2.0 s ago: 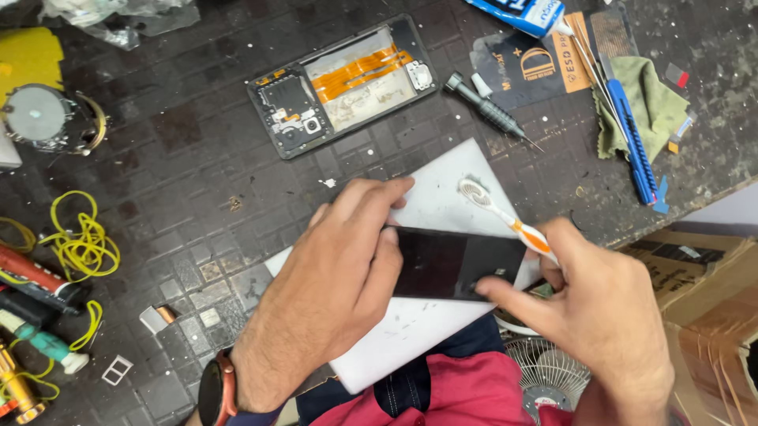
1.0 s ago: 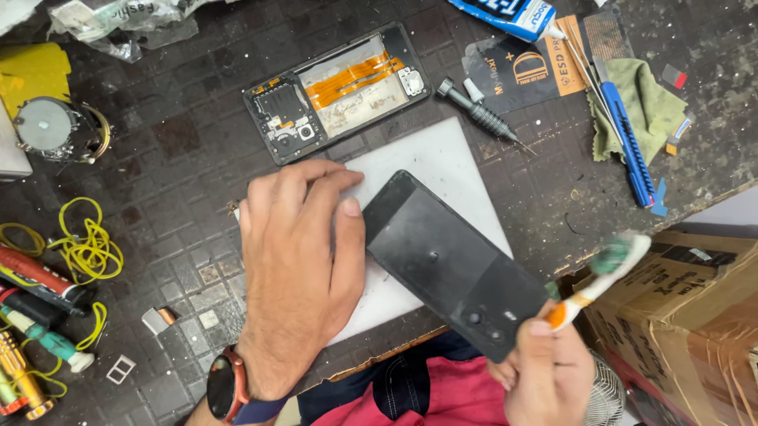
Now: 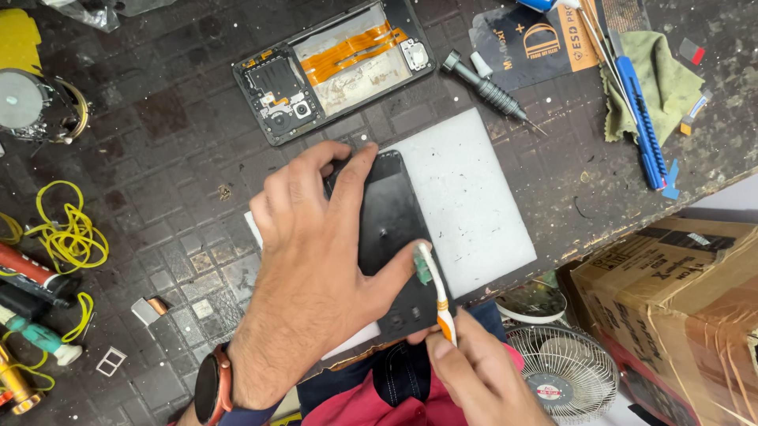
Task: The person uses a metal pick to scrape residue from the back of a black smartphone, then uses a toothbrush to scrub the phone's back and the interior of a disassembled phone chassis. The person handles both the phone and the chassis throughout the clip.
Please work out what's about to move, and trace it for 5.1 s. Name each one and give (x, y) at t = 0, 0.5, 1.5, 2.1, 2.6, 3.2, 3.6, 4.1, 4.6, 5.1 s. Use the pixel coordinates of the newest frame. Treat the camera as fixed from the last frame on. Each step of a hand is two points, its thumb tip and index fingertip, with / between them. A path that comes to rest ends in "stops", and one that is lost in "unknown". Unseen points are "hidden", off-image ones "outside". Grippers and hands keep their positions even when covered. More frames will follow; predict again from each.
black phone back cover: (386, 243) (392, 239) (390, 239) (391, 241) (387, 243) (408, 248) (398, 249) (386, 268) stops
white and orange toothbrush: (444, 314) (492, 345) (469, 298) (471, 299) (503, 346) (521, 258) (521, 286) (517, 315) (497, 308) (495, 329)
left hand: (414, 254)/(363, 149) (422, 255)/(361, 147) (420, 250)/(361, 146) (423, 253)/(360, 146) (420, 252)/(356, 148) (422, 249)/(387, 162) (397, 218)/(393, 179) (429, 246)/(414, 210) (438, 256)/(418, 222) (441, 256)/(416, 226)
right hand: (446, 348)/(427, 337) (493, 371)/(497, 327) (495, 366)/(478, 293) (496, 358)/(477, 278) (528, 391)/(501, 344) (506, 283)/(527, 232) (510, 314)/(531, 254) (530, 347)/(537, 300) (518, 352)/(506, 309) (515, 353)/(502, 310)

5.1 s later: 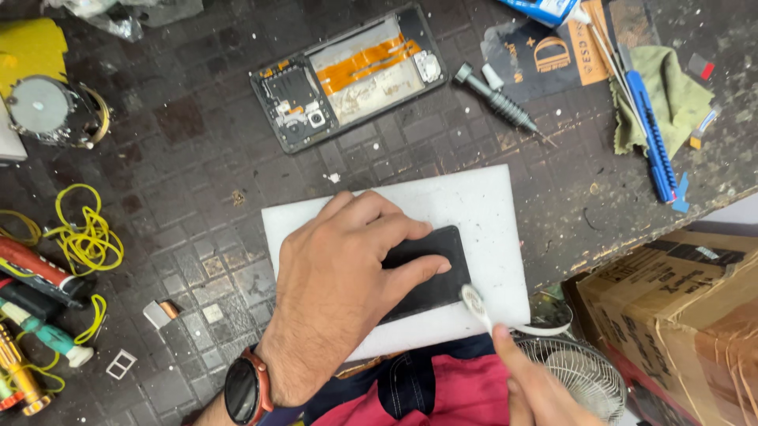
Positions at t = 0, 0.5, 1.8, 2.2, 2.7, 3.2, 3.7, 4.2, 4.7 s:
black phone back cover: (391, 279) (391, 278) (393, 275) (393, 275) (387, 282) (397, 344) (376, 290) stops
white and orange toothbrush: (497, 338) (489, 346) (508, 321) (493, 282) (495, 291) (506, 292) (507, 286) (477, 366) (484, 365)
left hand: (443, 267)/(418, 237) (444, 264)/(417, 236) (441, 260)/(416, 235) (442, 266)/(417, 233) (442, 270)/(420, 239) (391, 314)/(413, 305) (409, 294)/(461, 266) (411, 278)/(454, 222) (398, 263)/(453, 223)
right hand: (517, 363)/(505, 320) (492, 360)/(480, 317) (519, 354)/(513, 310) (512, 331)/(494, 271) (498, 321)/(503, 269) (506, 321)/(512, 266) (514, 317)/(510, 260) (488, 391)/(469, 356) (500, 389)/(486, 354)

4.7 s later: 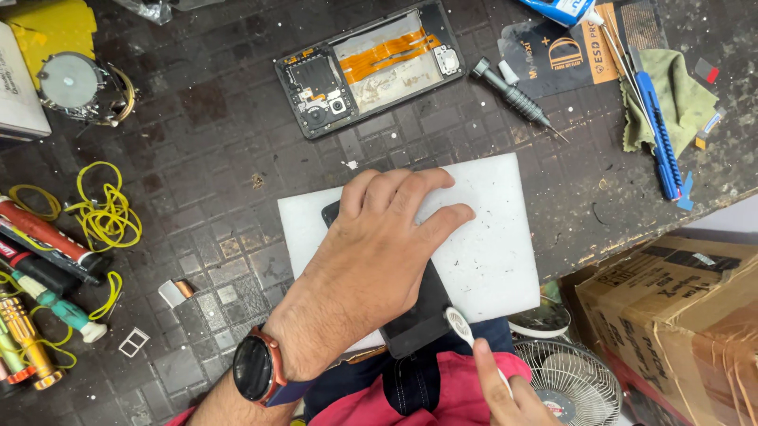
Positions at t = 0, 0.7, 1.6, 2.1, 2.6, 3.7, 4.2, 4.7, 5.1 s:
white and orange toothbrush: (487, 360) (472, 329) (494, 370) (491, 357) (482, 334) (469, 289) (496, 318) (447, 308) (446, 305)
right hand: (502, 384)/(489, 348) (501, 382)/(490, 337) (519, 383)/(497, 343) (521, 392)/(493, 348) (512, 386)/(490, 331) (461, 301)/(475, 289) (465, 308)/(476, 299) (449, 318)/(467, 310) (449, 319)/(471, 302)

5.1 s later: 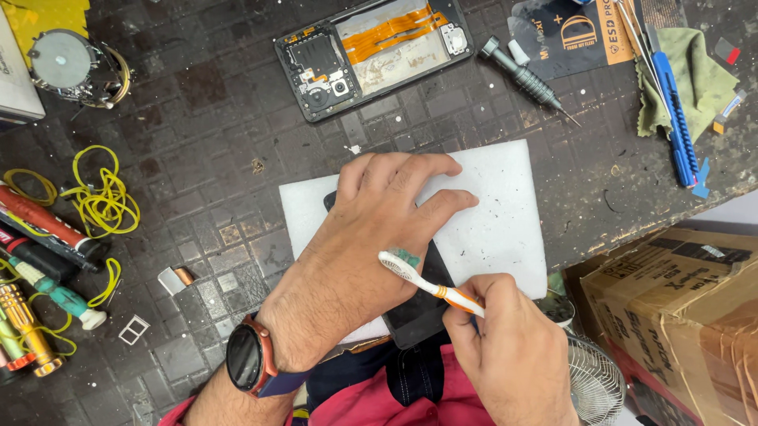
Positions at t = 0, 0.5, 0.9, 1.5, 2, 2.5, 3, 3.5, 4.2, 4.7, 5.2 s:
black phone back cover: (392, 265) (397, 264) (397, 263) (415, 250) (411, 259) (419, 285) (421, 289) (421, 284) (419, 295) (418, 290) (424, 288)
white and orange toothbrush: (449, 295) (497, 296) (525, 297) (560, 284) (555, 284) (550, 307) (476, 282) (483, 286) (481, 294) (475, 285) (479, 287)
left hand: (423, 238)/(466, 199) (410, 233)/(464, 197) (411, 233)/(466, 197) (326, 154)/(345, 149) (438, 259)/(409, 162) (427, 282)/(427, 214) (428, 285)/(432, 215) (432, 285)/(437, 206) (429, 292)/(435, 217) (429, 285)/(432, 213) (432, 284)/(438, 207)
right hand: (452, 309)/(475, 293) (488, 300)/(501, 283) (508, 305)/(499, 311) (517, 288)/(511, 311) (515, 292)/(509, 317) (531, 323)/(575, 285) (499, 346)/(486, 268) (520, 362)/(491, 277) (507, 353)/(483, 263) (492, 365)/(483, 278) (505, 365)/(492, 289)

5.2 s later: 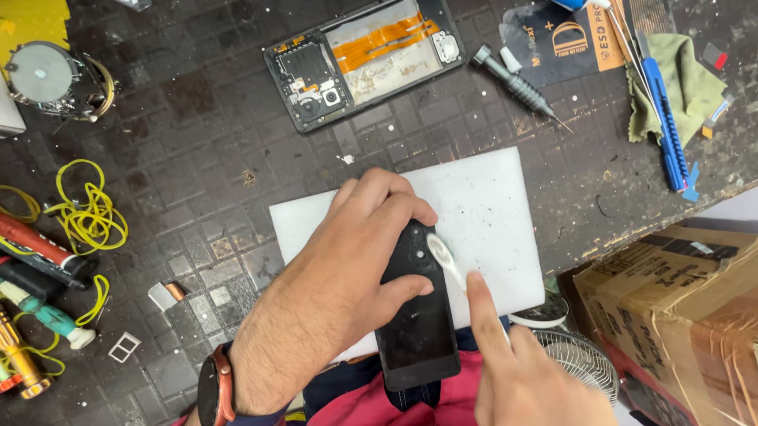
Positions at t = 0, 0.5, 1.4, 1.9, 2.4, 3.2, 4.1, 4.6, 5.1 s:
black phone back cover: (413, 304) (415, 305) (417, 302) (413, 302) (407, 301) (394, 306) (406, 308) (443, 382) (377, 261)
white and orange toothbrush: (473, 293) (475, 330) (491, 351) (556, 239) (465, 302) hidden (466, 342) (490, 382) (526, 327)
left hand: (424, 297)/(426, 220) (428, 300)/(427, 222) (427, 302)/(425, 217) (415, 327)/(427, 217) (406, 290)/(435, 220) (402, 266)/(422, 221) (388, 354)/(328, 309) (390, 415)/(359, 388) (366, 212)/(276, 150)
right hand: (501, 370)/(485, 295) (491, 375)/(484, 313) (514, 395)/(487, 351) (584, 303)/(577, 240) (515, 343)/(478, 290) outside/(421, 416) (446, 377)/(438, 354) (446, 359)/(435, 325) (526, 340)/(539, 291)

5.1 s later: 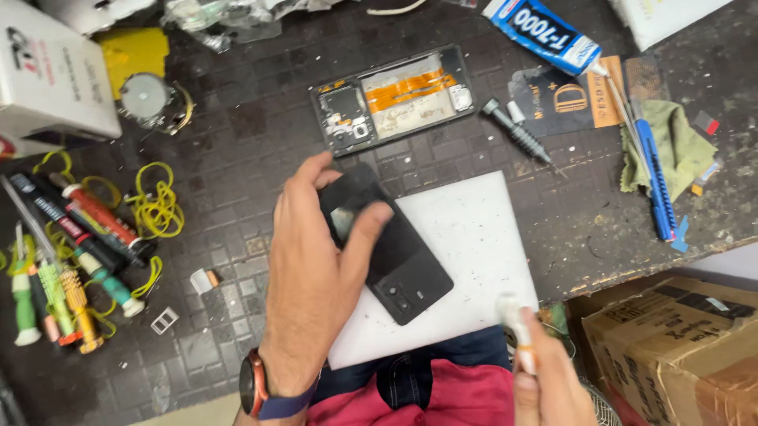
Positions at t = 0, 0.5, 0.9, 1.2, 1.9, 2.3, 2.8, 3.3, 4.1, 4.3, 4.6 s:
black phone back cover: (385, 246) (388, 250) (390, 248) (392, 247) (380, 255) (383, 266) (382, 265) (380, 261) (387, 257) (395, 259) (403, 270)
white and orange toothbrush: (526, 353) (494, 334) (490, 331) (541, 331) (460, 270) (453, 262) (461, 257) (475, 264) (622, 224) (600, 214) (582, 222)
left hand: (383, 216)/(320, 159) (423, 264)/(348, 174) (422, 260)/(346, 173) (420, 260)/(349, 176) (410, 254)/(328, 187) (405, 250)/(331, 210) (402, 251)/(327, 208) (401, 245)/(328, 204) (384, 233)/(330, 206) (371, 237)/(330, 212) (370, 247)/(335, 227)
right hand: (525, 366)/(540, 319) (515, 378)/(484, 316) (520, 377)/(493, 318) (533, 354)/(538, 323) (455, 291)/(467, 272) (458, 289)/(466, 272) (461, 288)/(469, 279) (485, 302)/(480, 295) (586, 268)/(581, 271) (555, 263)/(553, 231) (545, 274)/(530, 238)

